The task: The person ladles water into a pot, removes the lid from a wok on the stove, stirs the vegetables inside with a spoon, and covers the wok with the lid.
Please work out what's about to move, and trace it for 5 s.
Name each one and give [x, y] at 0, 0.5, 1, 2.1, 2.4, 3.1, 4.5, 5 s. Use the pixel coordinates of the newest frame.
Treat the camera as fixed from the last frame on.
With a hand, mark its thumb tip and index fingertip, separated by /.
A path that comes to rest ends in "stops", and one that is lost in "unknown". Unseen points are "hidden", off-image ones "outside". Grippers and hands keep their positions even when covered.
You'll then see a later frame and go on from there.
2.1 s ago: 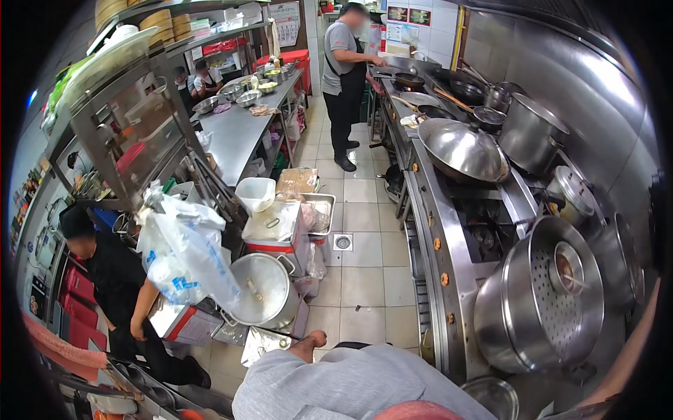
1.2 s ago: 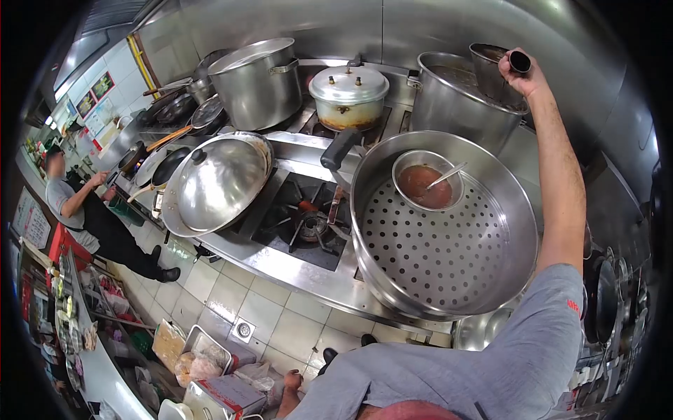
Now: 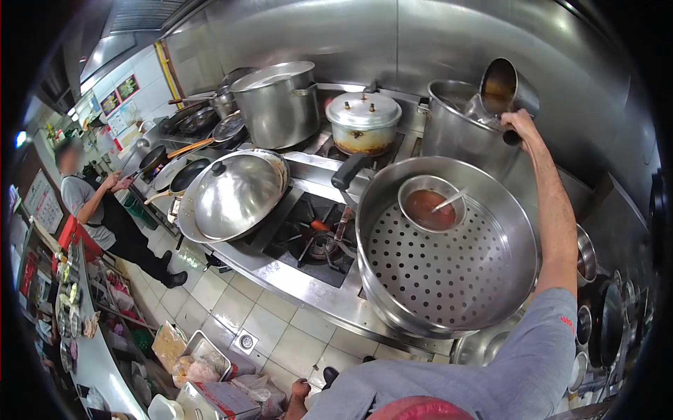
steel water ladle with tubular handle: [508, 91] [500, 73] [490, 70] outside outside hidden hidden [628, 303]
left hand: [308, 386]/[307, 380] [313, 383]/[311, 376] [298, 371]/[298, 364] [369, 375]/[373, 370] [391, 386]/[392, 383] unknown
right hand: [505, 121]/[509, 121] [512, 120]/[518, 94] [515, 83]/[507, 83] outside outside unknown

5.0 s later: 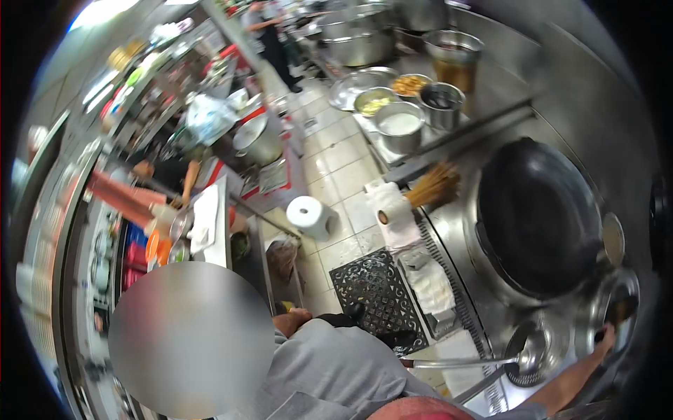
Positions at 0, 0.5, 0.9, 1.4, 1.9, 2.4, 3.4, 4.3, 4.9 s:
steel water ladle with tubular handle: [617, 313] [618, 313] [576, 311] hidden hidden hidden hidden hidden hidden
left hand: [307, 322]/[308, 321] [312, 321]/[312, 318] [298, 295]/[302, 292] [275, 198]/[277, 193] [242, 145]/[242, 147] [265, 120]/[265, 121] [265, 82]/[265, 83] [289, 34]/[289, 34] [310, 28]/[311, 28]
right hand: [609, 324]/[606, 326] [631, 330]/[632, 329] [604, 321]/[616, 312] [336, 95]/[350, 81] [257, 43]/[249, 50] [236, 31]/[217, 43] [254, 43]/[253, 42] [292, 16]/[293, 13] [289, 19]/[292, 18]

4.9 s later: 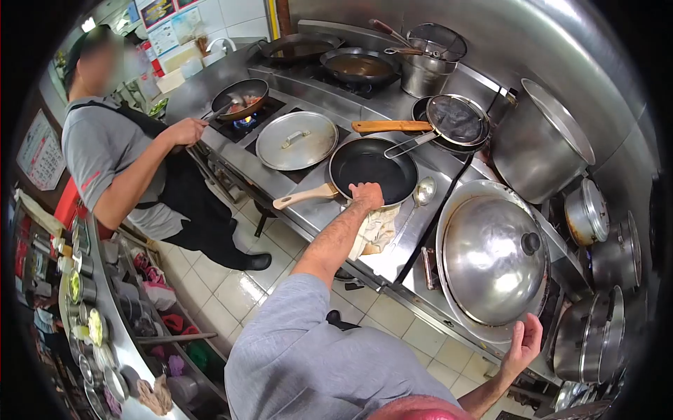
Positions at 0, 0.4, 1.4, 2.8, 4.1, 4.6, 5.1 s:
left hand: [377, 200]/[374, 193] [377, 200]/[372, 194] [446, 418]/[464, 412] [469, 336]/[482, 327] outside outside outside
right hand: [521, 324]/[529, 315] [514, 335]/[523, 327] [511, 344]/[522, 337] [376, 413]/[373, 415] outside outside outside

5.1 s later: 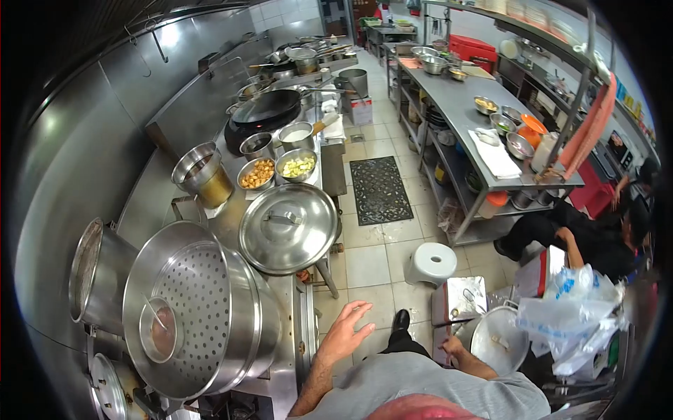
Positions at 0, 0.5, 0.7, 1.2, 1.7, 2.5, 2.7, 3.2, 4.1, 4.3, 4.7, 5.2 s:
left hand: [372, 327]/[369, 305] [410, 211]/[403, 198] [411, 189]/[405, 180] [390, 124]/[388, 116] [378, 109]/[376, 106] [379, 85]/[375, 84] [373, 83]/[370, 83] [363, 73]/[361, 73] [365, 133]/[366, 134] [369, 128]/[369, 130] [377, 113]/[378, 116] [386, 98]/[387, 100]
right hand: [437, 348]/[440, 345] [453, 251]/[455, 251] [450, 239]/[452, 239] [449, 224]/[451, 226] [432, 199]/[434, 201] [415, 130]/[417, 131] [414, 132]/[414, 134] [403, 106]/[404, 106] [347, 81]/[346, 82] [323, 75]/[321, 75] [276, 75]/[274, 75] [262, 89]/[260, 90]

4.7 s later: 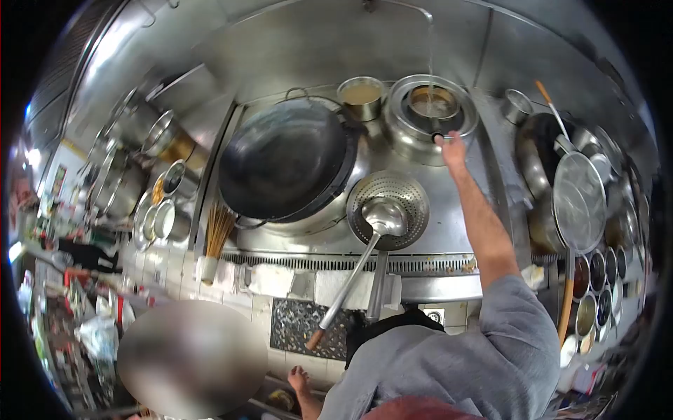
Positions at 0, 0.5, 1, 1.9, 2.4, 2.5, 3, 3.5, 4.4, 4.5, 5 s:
steel water ladle with tubular handle: [432, 104] [428, 105] [428, 105] [427, 111] [429, 109] [432, 110] [457, 100] [402, 151] [169, 348] [153, 343] [125, 321]
left hand: [299, 366]/[299, 365] [364, 401]/[364, 400] [363, 391]/[358, 395] [375, 392]/[374, 395] [368, 389]/[366, 391] [369, 388]/[368, 390] [365, 388]/[364, 389] [360, 393]/[360, 394] [315, 412]/[316, 413] [309, 408]/[309, 409] [263, 390]/[266, 392]
right hand: [435, 138]/[449, 133] [431, 120]/[428, 119] [436, 116]/[439, 116] [442, 117]/[442, 123] [437, 122]/[438, 125] [441, 118]/[440, 120] [470, 112]/[470, 110] [458, 182]/[437, 185] [193, 358]/[192, 360] [173, 349]/[172, 349] [137, 321]/[137, 323]

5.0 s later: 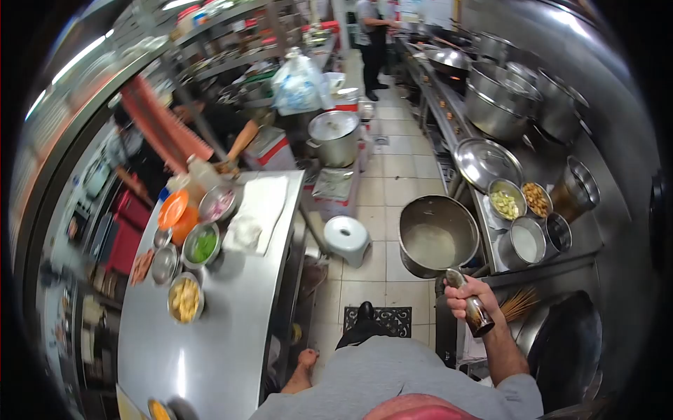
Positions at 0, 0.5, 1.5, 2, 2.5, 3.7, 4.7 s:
steel water ladle with tubular handle: [437, 237] [428, 144] [421, 56] [430, 31] [448, 21] [487, 24] [488, 25]
left hand: [320, 354]/[316, 354] [333, 254]/[329, 254] [364, 156]/[361, 159] [390, 119]/[389, 121] [389, 115]/[388, 117] [393, 99]/[392, 101] [392, 100]/[389, 102]
right hand: [462, 292]/[451, 281] [445, 178]/[439, 172] [429, 65]/[425, 68] [436, 34]/[433, 37] [454, 20]/[455, 21] [491, 18]/[488, 19] [487, 27]/[487, 27]

